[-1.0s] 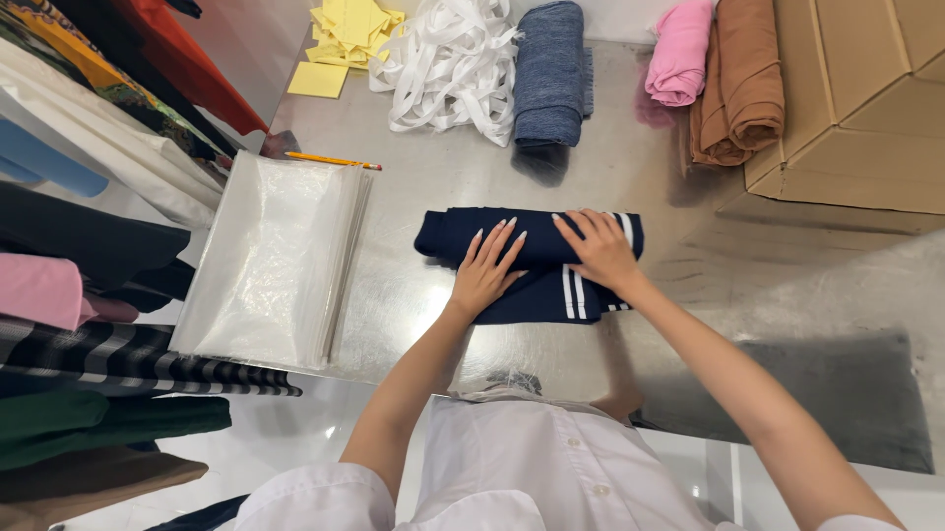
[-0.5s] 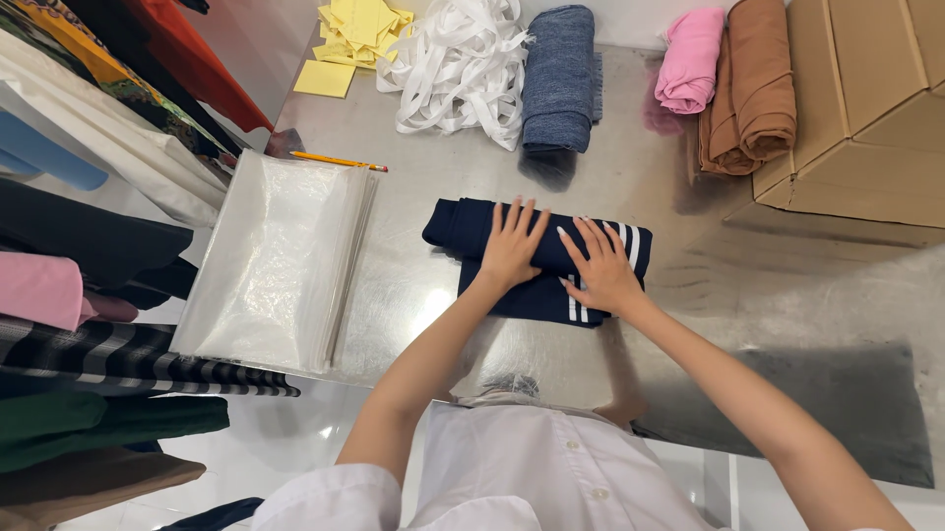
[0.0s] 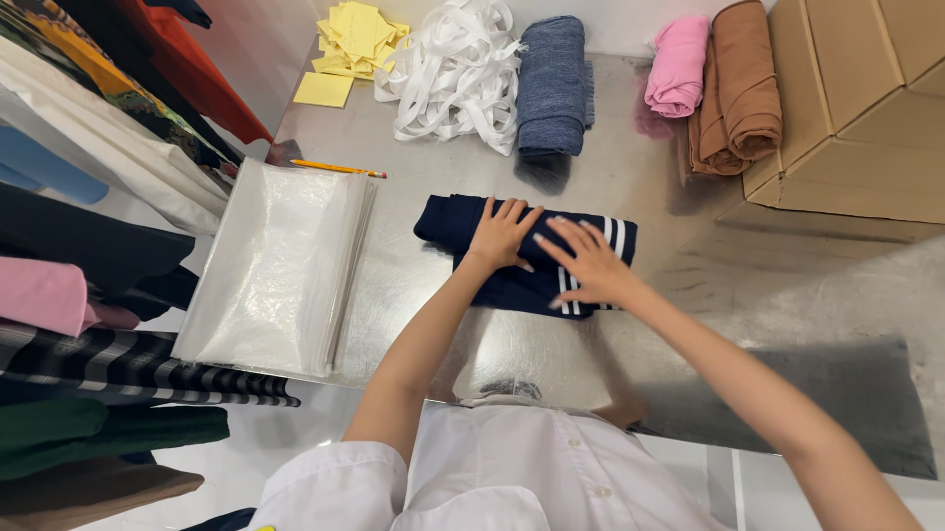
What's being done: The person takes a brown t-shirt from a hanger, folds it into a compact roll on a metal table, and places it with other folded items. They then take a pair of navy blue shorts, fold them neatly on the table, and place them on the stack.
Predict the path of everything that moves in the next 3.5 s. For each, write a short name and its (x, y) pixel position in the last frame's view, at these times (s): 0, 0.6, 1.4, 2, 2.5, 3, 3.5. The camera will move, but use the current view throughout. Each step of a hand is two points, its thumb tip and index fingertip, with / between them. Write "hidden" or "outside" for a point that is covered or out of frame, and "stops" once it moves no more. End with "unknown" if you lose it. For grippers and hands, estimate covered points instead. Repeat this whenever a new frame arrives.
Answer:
navy blue shorts with white stripes: (529, 252) (501, 249) (502, 255) (504, 256) (496, 269) (482, 283) (486, 268)
left hand: (527, 270)/(541, 208) (499, 268)/(507, 219) (484, 259)/(499, 211) (481, 270)/(494, 212) (467, 276)/(479, 254) (464, 289)/(461, 265) (471, 254)/(471, 256)
right hand: (554, 307)/(533, 239) (533, 254)/(532, 249) (510, 267)/(508, 209) (509, 276)/(505, 216) (497, 298)/(489, 241) (475, 296)/(503, 260) (501, 296)/(515, 253)

